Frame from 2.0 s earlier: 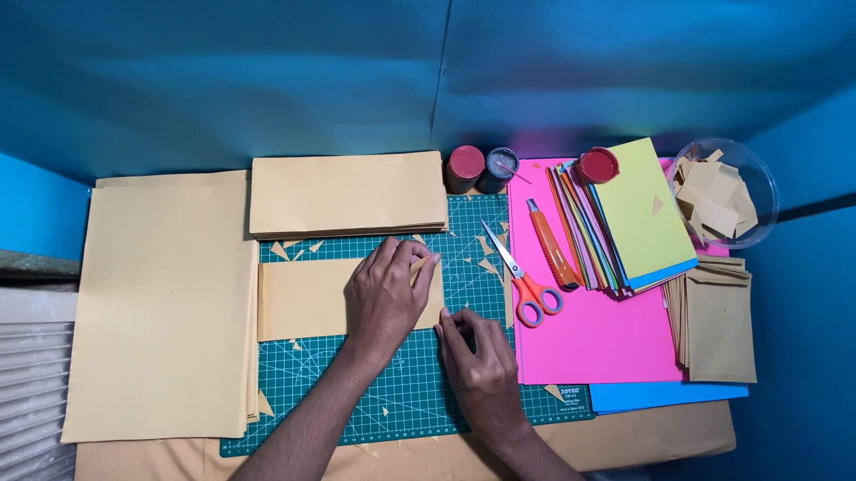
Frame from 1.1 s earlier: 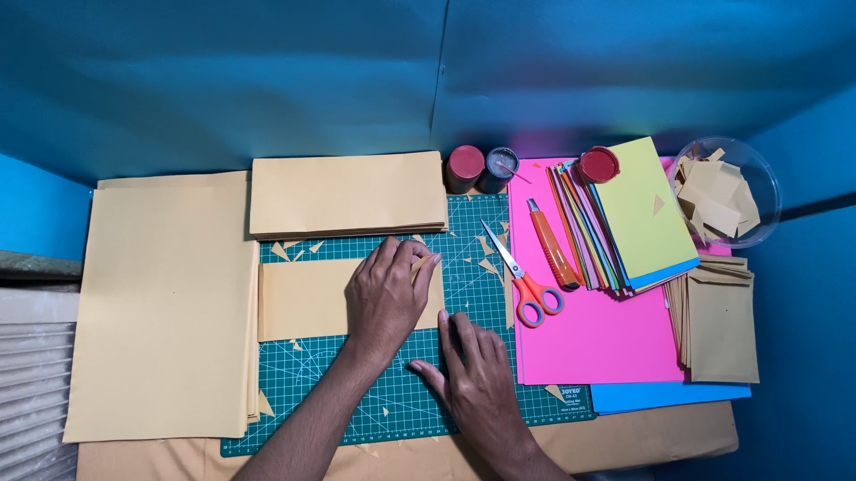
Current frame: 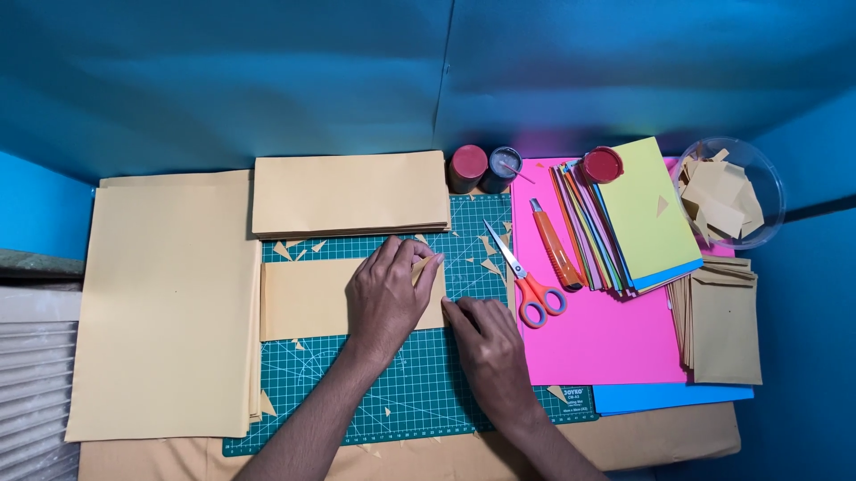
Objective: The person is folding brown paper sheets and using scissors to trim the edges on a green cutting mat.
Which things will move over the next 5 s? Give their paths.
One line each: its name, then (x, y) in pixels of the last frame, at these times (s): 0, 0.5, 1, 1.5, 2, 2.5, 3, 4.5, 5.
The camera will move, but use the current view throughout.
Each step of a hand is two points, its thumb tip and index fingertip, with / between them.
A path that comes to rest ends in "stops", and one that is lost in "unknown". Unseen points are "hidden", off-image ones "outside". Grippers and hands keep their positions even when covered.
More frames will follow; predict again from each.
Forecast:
left hand: (439, 261)/(423, 257) (439, 260)/(423, 255) (439, 260)/(423, 255) (438, 259)/(424, 255) (430, 261)/(425, 256) (430, 261)/(425, 254) (429, 261)/(424, 254) (435, 265)/(417, 256) (419, 277)/(400, 285)
right hand: (450, 323)/(445, 301) (450, 318)/(444, 297) (449, 319)/(443, 286) (447, 316)/(445, 273) (444, 310)/(446, 271) (442, 308)/(444, 265) (442, 311)/(445, 262) (447, 311)/(444, 274) (444, 311)/(441, 268)

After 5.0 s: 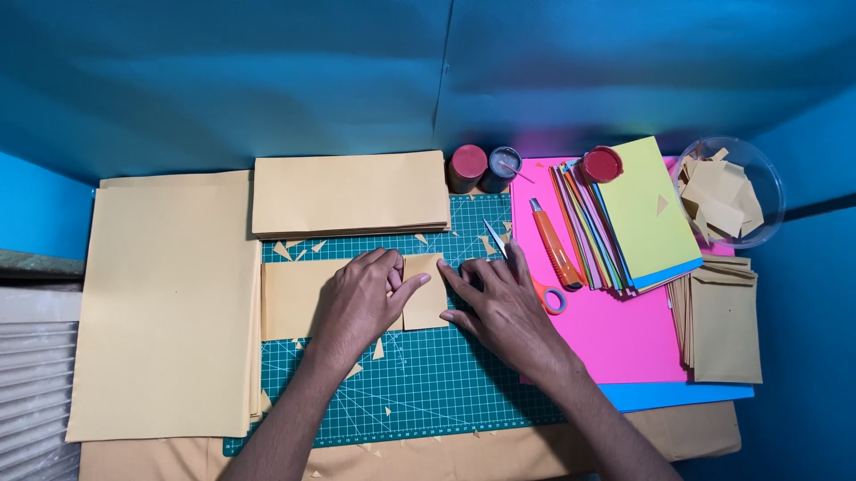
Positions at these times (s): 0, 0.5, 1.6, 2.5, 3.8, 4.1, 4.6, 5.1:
left hand: (418, 277)/(399, 285) (424, 274)/(404, 263) stops
right hand: (443, 311)/(440, 268) (442, 312)/(440, 267) (442, 311)/(439, 275) (445, 314)/(442, 289) (433, 361)/(446, 328) (440, 344)/(442, 320) (431, 308)/(441, 262) (434, 315)/(438, 279)

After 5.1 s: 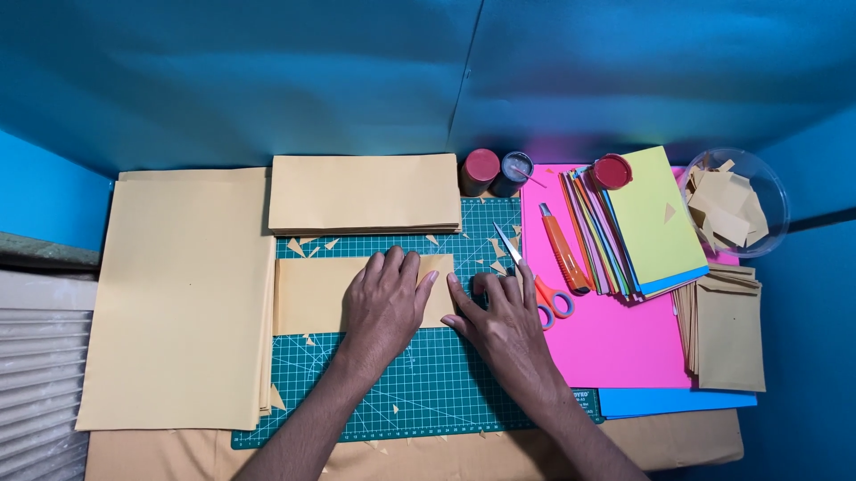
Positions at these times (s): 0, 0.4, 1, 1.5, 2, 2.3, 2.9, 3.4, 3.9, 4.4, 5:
long brown paper envelope: (349, 293) (353, 294) (358, 295) (363, 294) (368, 294) (373, 293) (406, 297) (424, 350) (425, 347) (433, 358) (438, 374)
left hand: (436, 275)/(414, 262) (427, 274)/(408, 252) (443, 322)/(445, 267) (424, 329)/(432, 264) (420, 331)/(417, 254) (422, 340)/(422, 261) (343, 274)/(324, 239) (432, 327)/(432, 247) (416, 303)/(401, 234) (425, 314)/(404, 240) (405, 294)/(406, 264)
right hand: (445, 315)/(449, 279) (448, 312)/(454, 268) (445, 319)/(452, 257) (445, 315)/(454, 263) (446, 322)/(449, 252) (448, 292)/(446, 251) (494, 302)/(494, 271) (477, 284)/(484, 243) (456, 325)/(466, 252) (484, 275)/(475, 262) (458, 288)/(457, 259)

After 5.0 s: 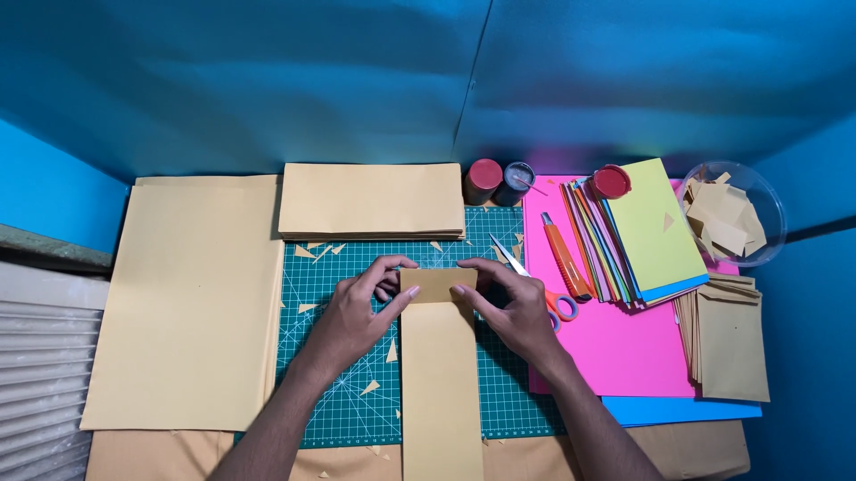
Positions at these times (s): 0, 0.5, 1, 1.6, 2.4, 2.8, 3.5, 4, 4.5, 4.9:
left hand: (409, 297)/(410, 268) (409, 283)/(415, 270) (402, 293)/(410, 294) (399, 303)/(401, 298) (391, 309)/(403, 304) (387, 313)/(415, 306) (451, 355)/(455, 292) (426, 346)/(436, 291) stops
right hand: (461, 292)/(460, 263) (464, 286)/(455, 265) (474, 296)/(462, 296) (468, 305)/(458, 305) (480, 307)/(464, 308) (490, 317)/(460, 306) (485, 325)/(459, 298) (490, 326)/(464, 297) (472, 305)/(482, 287) (462, 300)/(477, 292)

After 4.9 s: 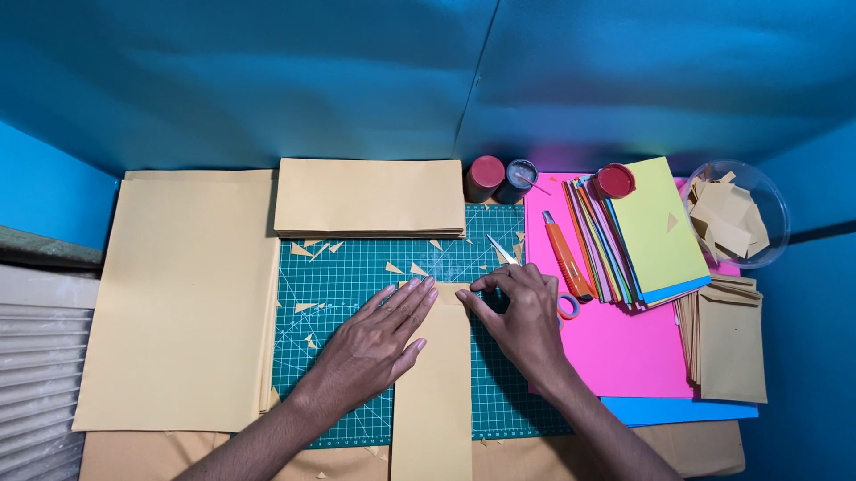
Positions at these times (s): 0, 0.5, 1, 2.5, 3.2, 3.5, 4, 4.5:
left hand: (424, 345)/(436, 291) (423, 344)/(435, 291) (423, 344)/(435, 291) (459, 351)/(460, 288) (411, 314)/(409, 270) (415, 310)/(419, 271) (411, 289)/(415, 268) (425, 300)/(428, 282)
right hand: (462, 299)/(477, 291) (463, 298)/(477, 269) (461, 307)/(475, 285) (448, 357)/(450, 295) (455, 317)/(446, 297) (451, 317)/(450, 263) (460, 291)/(453, 260) (458, 293)/(449, 281)

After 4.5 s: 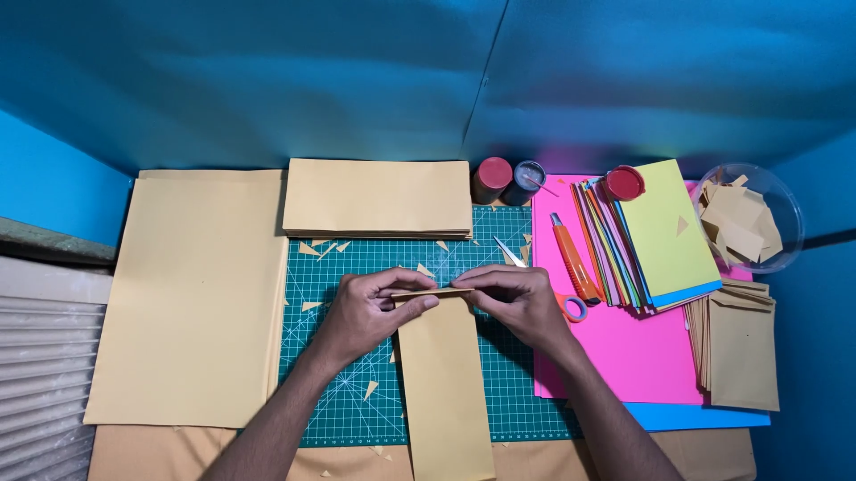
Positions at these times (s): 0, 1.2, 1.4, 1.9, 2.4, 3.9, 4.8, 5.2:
long brown paper envelope: (444, 383) (438, 377) (440, 375) (437, 373) (433, 365) (426, 385) stops
orange utility knife: (574, 259) (574, 259) (574, 259) (574, 259) (574, 259) (574, 259) (526, 256) (507, 253)
left hand: (432, 300)/(435, 283) (419, 287)/(428, 278) (416, 285)/(425, 277) (417, 290)/(430, 280) (417, 292)/(422, 264) (418, 287)/(422, 278) stops
right hand: (464, 294)/(455, 282) (450, 287)/(450, 280) (453, 286)/(452, 278) (455, 288)/(453, 276) (446, 311)/(459, 246) (543, 245)/(535, 229) (540, 257)/(507, 244) (507, 281)/(498, 248)

